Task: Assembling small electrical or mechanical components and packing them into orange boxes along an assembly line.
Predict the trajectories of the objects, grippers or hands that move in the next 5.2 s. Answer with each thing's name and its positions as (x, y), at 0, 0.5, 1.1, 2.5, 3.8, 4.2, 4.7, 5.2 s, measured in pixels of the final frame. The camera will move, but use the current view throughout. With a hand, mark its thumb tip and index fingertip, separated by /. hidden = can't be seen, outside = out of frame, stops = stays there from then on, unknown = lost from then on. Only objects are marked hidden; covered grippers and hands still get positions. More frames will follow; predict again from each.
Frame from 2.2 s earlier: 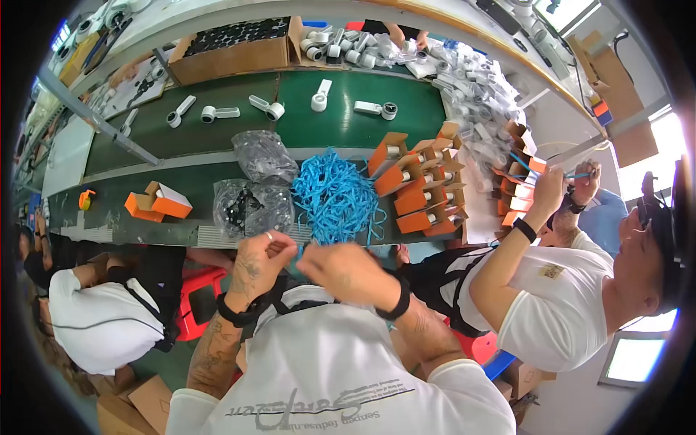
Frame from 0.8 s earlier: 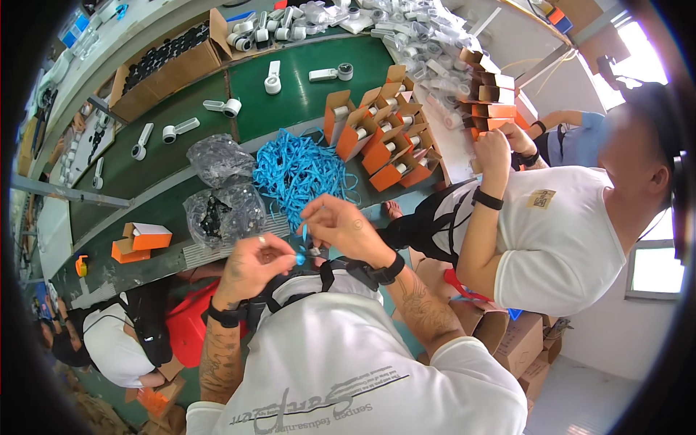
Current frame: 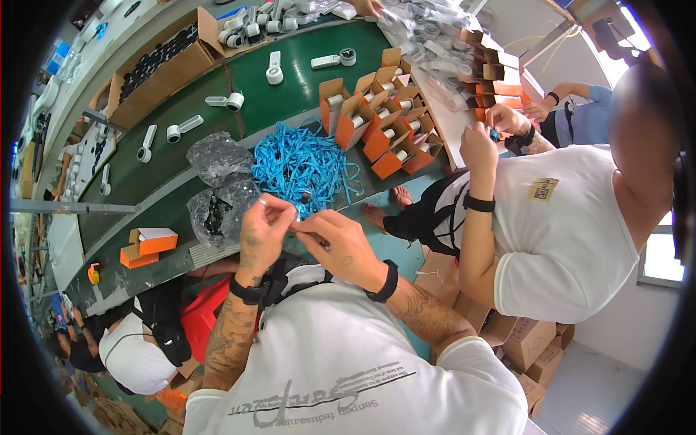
blue lanyard: (298, 217) (356, 191) hidden hidden hidden hidden hidden hidden
blue lanyard: hidden hidden hidden hidden (158, 171) (155, 152) (203, 203) (186, 226)
small black cable: hidden hidden hidden hidden hidden hidden (202, 208) (191, 233)
orange product box: (422, 157) (422, 157) (406, 143) (155, 258) (115, 282) stops
left hand: (300, 215)/(297, 215) (356, 200)/(351, 197) (393, 149)/(389, 144) (139, 269)/(140, 271) (125, 214)/(130, 201) (188, 219)/(191, 211) (204, 210)/(204, 209) (191, 235)/(193, 225)
right hand: (308, 236)/(305, 229) (365, 201)/(366, 188) (396, 151)/(397, 147) (278, 168)/(277, 164) (221, 125)/(221, 117) (154, 144)/(158, 162) (206, 216)/(202, 203) (191, 230)/(190, 222)

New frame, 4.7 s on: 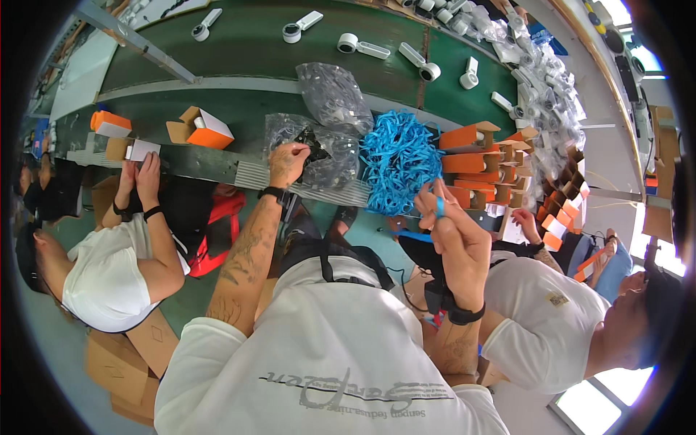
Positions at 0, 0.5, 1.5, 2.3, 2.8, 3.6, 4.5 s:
blue lanyard: (439, 207) (365, 196) (411, 263) (413, 267) (413, 281) (436, 252) hidden
small black cable: (309, 149) (366, 208) (421, 263) hidden hidden (446, 248) hidden
orange product box: (462, 197) (462, 197) (462, 197) (462, 197) (462, 197) (462, 197) (481, 202)
left hand: (310, 153)/(309, 151) (357, 207)/(361, 194) (404, 265)/(406, 262) (406, 282)/(401, 273) (426, 269)/(425, 262) (425, 246)/(426, 242) (504, 224)/(506, 194)
right hand: (441, 226)/(433, 203) (381, 211)/(385, 201) (423, 273)/(422, 266) (428, 264)/(423, 261) (420, 307)/(408, 305) (439, 283)/(443, 270) (507, 176)/(510, 170)

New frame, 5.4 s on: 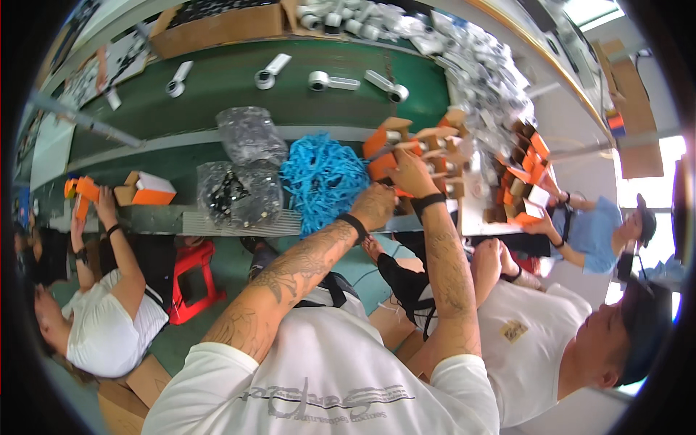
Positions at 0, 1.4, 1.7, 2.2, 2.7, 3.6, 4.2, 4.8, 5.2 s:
blue lanyard: hidden hidden hidden (303, 199) (344, 128) (247, 223) (288, 236) (272, 243) (274, 254)
small black cable: hidden hidden hidden hidden (227, 196) (237, 232) (268, 241) (278, 241) (278, 260)
orange product box: (398, 194) (110, 209) (95, 231) stops
orange product box: (389, 163) (160, 177) stops
left hand: (398, 203)/(397, 204) (113, 211)/(119, 219) (104, 229)/(104, 230) (223, 206)/(224, 198) (240, 216)/(238, 211) (236, 245)/(249, 235) (269, 240)/(265, 227) (262, 245)/(261, 231) (271, 272)/(272, 261)
right hand: (393, 170)/(398, 158) (172, 160)/(172, 151) (297, 203)/(302, 202) (301, 193)/(305, 192) (367, 97)/(369, 98) (243, 234)/(245, 220) (291, 251)/(287, 215) (290, 260)/(288, 228) (287, 249)/(294, 244)

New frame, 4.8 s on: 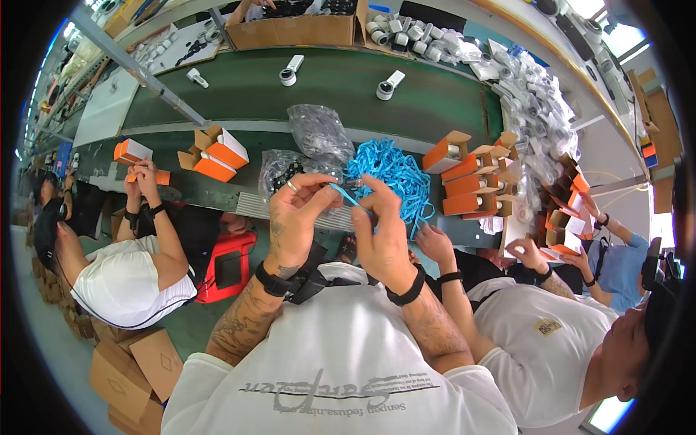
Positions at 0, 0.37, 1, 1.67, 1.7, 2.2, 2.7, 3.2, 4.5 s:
blue lanyard: (344, 194) (341, 210) (320, 216) (317, 219) (313, 214) (344, 248) (338, 223) (345, 239) hidden
small black cable: (350, 192) (343, 216) (332, 215) hidden hidden hidden hidden hidden hidden
left hand: (335, 195)/(335, 183) (334, 226)/(336, 218) (315, 220)/(320, 212) (314, 225)/(317, 219) (313, 222)/(316, 215) (336, 243)/(340, 241) (335, 232)/(336, 225) (334, 241)/(338, 234) (334, 237)/(333, 226)
right hand: (357, 213)/(362, 182) (355, 205)/(361, 204) (329, 236)/(328, 229) (334, 233)/(333, 228) (331, 234)/(330, 228) (350, 236)/(353, 233) (350, 241)/(351, 238) (356, 232)/(351, 228) (460, 155)/(460, 150)

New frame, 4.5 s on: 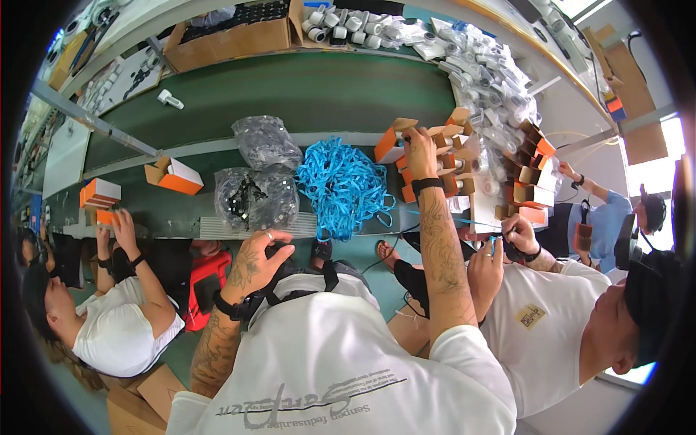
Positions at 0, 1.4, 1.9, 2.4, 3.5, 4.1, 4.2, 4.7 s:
blue lanyard: hidden (383, 90) (382, 80) (369, 215) (282, 219) (257, 233) (254, 234) (260, 239)
small black cable: hidden hidden hidden hidden (238, 197) (260, 240) (263, 230) hidden
left hand: (294, 251)/(291, 240) (261, 239)/(259, 233) (331, 156)/(340, 127) (354, 230)/(352, 214) (236, 194)/(239, 192) (256, 241)/(261, 231) (250, 239)/(256, 232) (260, 245)/(260, 239)
right hand: (413, 140)/(411, 136) (436, 32)/(419, 34) (469, 27)/(429, 15) (331, 241)/(348, 186) (282, 222)/(280, 239) (267, 244)/(273, 249) (265, 249)/(270, 252) (268, 256)/(274, 256)

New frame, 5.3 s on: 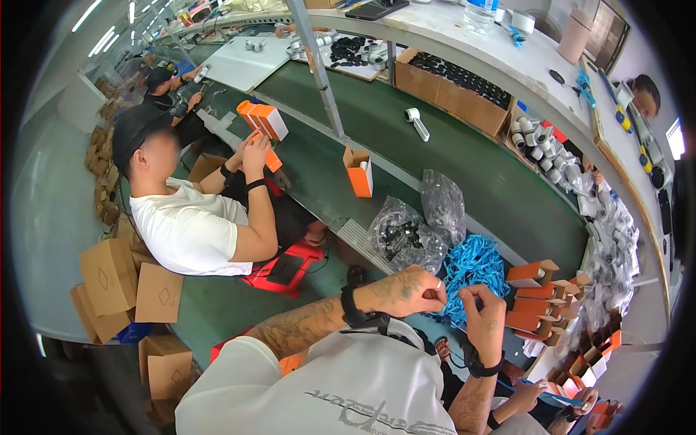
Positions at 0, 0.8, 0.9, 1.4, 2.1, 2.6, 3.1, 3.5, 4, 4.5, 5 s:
blue lanyard: (454, 299) (449, 288) (443, 293) (440, 290) (458, 288) (491, 305) (564, 339) hidden hidden hidden hidden
small black cable: hidden hidden hidden (450, 295) hidden hidden (561, 344) hidden hidden hidden hidden
orange product box: (531, 274) (531, 274) (531, 274) (531, 274) (531, 274) (531, 274) (531, 274) (523, 267) (485, 267) (319, 188) (322, 161)
orange product box: (526, 323) (526, 323) (526, 323) (526, 323) (526, 323) (526, 323) (526, 323) (535, 320) (533, 319) (392, 172) (376, 158)
left hand: (443, 302)/(446, 296) (445, 292)/(445, 286) (451, 287)/(450, 281) (438, 287)/(442, 288) (447, 287)/(448, 284) (479, 303)/(479, 299) (530, 308)/(535, 296) (540, 288)/(546, 283) (502, 271)/(501, 267) (331, 185)/(329, 182) (331, 163)/(330, 155)
right hand: (458, 304)/(456, 302) (457, 303)/(459, 303) (449, 309)/(448, 307) (455, 298)/(449, 295) (464, 307)/(469, 304) (504, 322)/(506, 311) (559, 342)/(564, 342) (544, 329)/(554, 325) (543, 316)/(548, 314) (398, 180)/(399, 176) (413, 178)/(415, 168)

